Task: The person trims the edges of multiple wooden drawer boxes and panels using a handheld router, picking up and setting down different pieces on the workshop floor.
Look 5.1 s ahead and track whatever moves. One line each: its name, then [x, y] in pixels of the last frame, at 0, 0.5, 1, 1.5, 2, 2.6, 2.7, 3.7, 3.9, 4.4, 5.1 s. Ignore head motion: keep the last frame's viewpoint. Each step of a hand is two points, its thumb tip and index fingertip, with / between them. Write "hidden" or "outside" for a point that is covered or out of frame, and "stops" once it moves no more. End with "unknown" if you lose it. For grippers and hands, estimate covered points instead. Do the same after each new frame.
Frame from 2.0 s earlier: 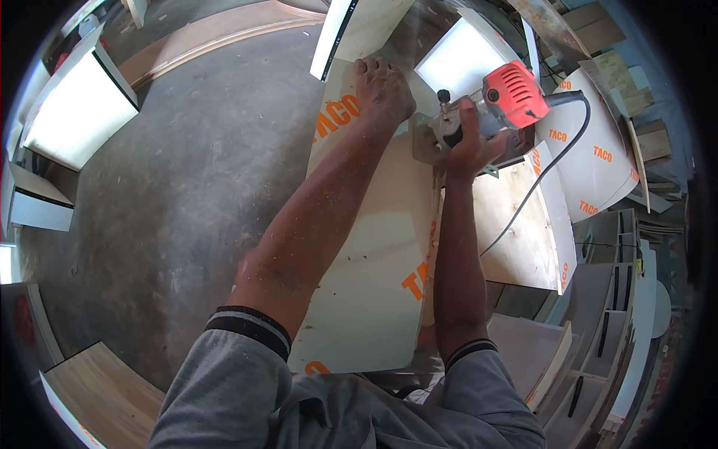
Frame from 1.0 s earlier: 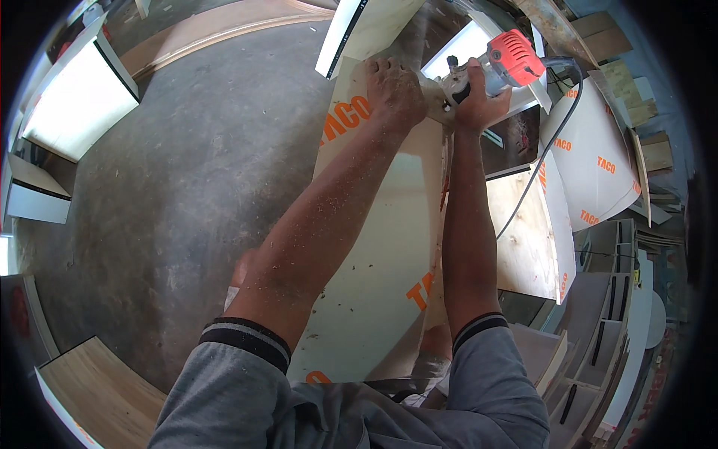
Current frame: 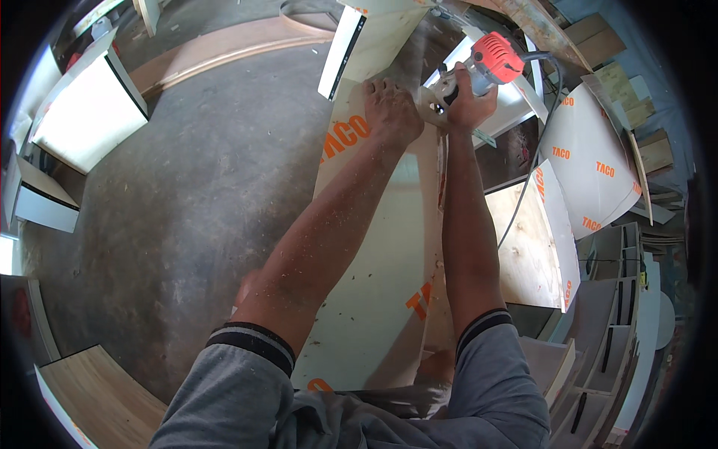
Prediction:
red and silver handheld router: [480, 72] [544, 186] [527, 296] [530, 298] [537, 307] [526, 332] [520, 334] [525, 319] [526, 313] [538, 281] [545, 239]
wooden drawer box with white TACO laminate front: [377, 236] [369, 227] [354, 220] [345, 189] [363, 182] stops
left hand: [412, 102]/[396, 91] [405, 100]/[392, 90] [348, 149]/[324, 138] [374, 124]/[359, 131] [437, 147]/[396, 144] [460, 168]/[436, 159] [462, 164]/[439, 153] [464, 170]/[453, 162] [461, 165]/[449, 158] stops
right hand: [459, 64]/[476, 63] [526, 171]/[536, 168] [516, 287]/[530, 284] [523, 290]/[531, 289] [527, 302]/[533, 294] [510, 322]/[527, 317] [503, 323]/[523, 319] [515, 308]/[523, 298] [516, 298]/[526, 294] [527, 267]/[541, 264] [534, 223]/[547, 226]

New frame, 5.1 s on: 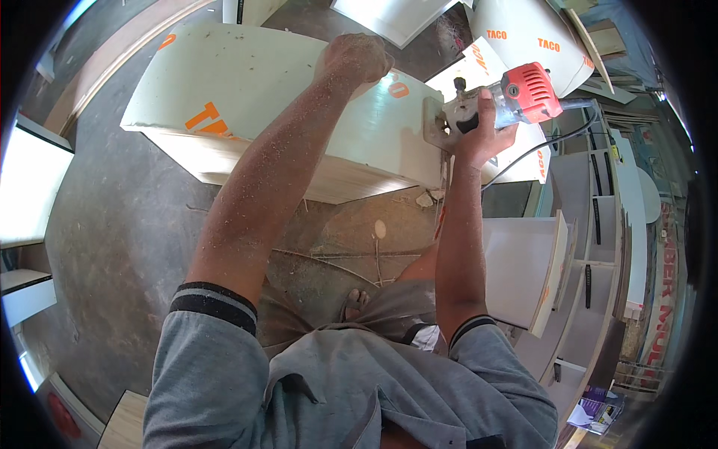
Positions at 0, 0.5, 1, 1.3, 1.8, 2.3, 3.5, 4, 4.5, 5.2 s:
red and silver handheld router: [500, 103] [497, 87] [495, 76] [495, 72] [491, 64] [528, 156] [486, 254] [482, 255] [478, 240] [462, 162]
wooden drawer box with white TACO laminate front: [289, 103] [289, 105] [288, 104] [288, 105] [289, 108] [317, 125] [318, 124] [317, 129] [319, 124] [316, 123]
left hand: [384, 57]/[369, 55] [386, 56]/[369, 54] [384, 57]/[368, 56] [384, 58]/[369, 58] [381, 57]/[364, 62] [389, 145]/[371, 136] [310, 37]/[248, 20] [310, 38]/[253, 22] [318, 38]/[260, 18] [323, 38]/[265, 18]
right hand: [482, 88]/[499, 91] [484, 75]/[497, 76] [478, 63]/[495, 65] [479, 60]/[492, 62] [473, 50]/[494, 54] [512, 145]/[525, 140] [460, 276]/[468, 213] [451, 278]/[468, 207] [446, 259]/[468, 195] [427, 166]/[455, 134]

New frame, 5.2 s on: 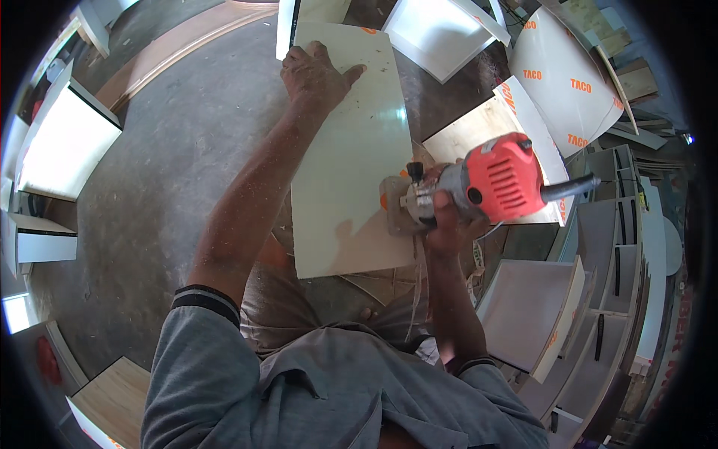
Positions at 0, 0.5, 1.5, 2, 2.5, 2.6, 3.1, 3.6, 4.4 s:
red and silver handheld router: [469, 189] [456, 112] [441, 70] [432, 37] [421, 12] [419, 10] [416, 3] outside outside
left hand: [363, 67]/[313, 43] [363, 68]/[313, 40] [326, 47]/[304, 59] [330, 48]/[301, 58] stops
right hand: [436, 189]/[466, 163] [424, 112]/[450, 101] [412, 67]/[440, 56] [404, 33]/[433, 26] [396, 7]/[418, 4] [396, 4]/[417, 2] outside outside outside

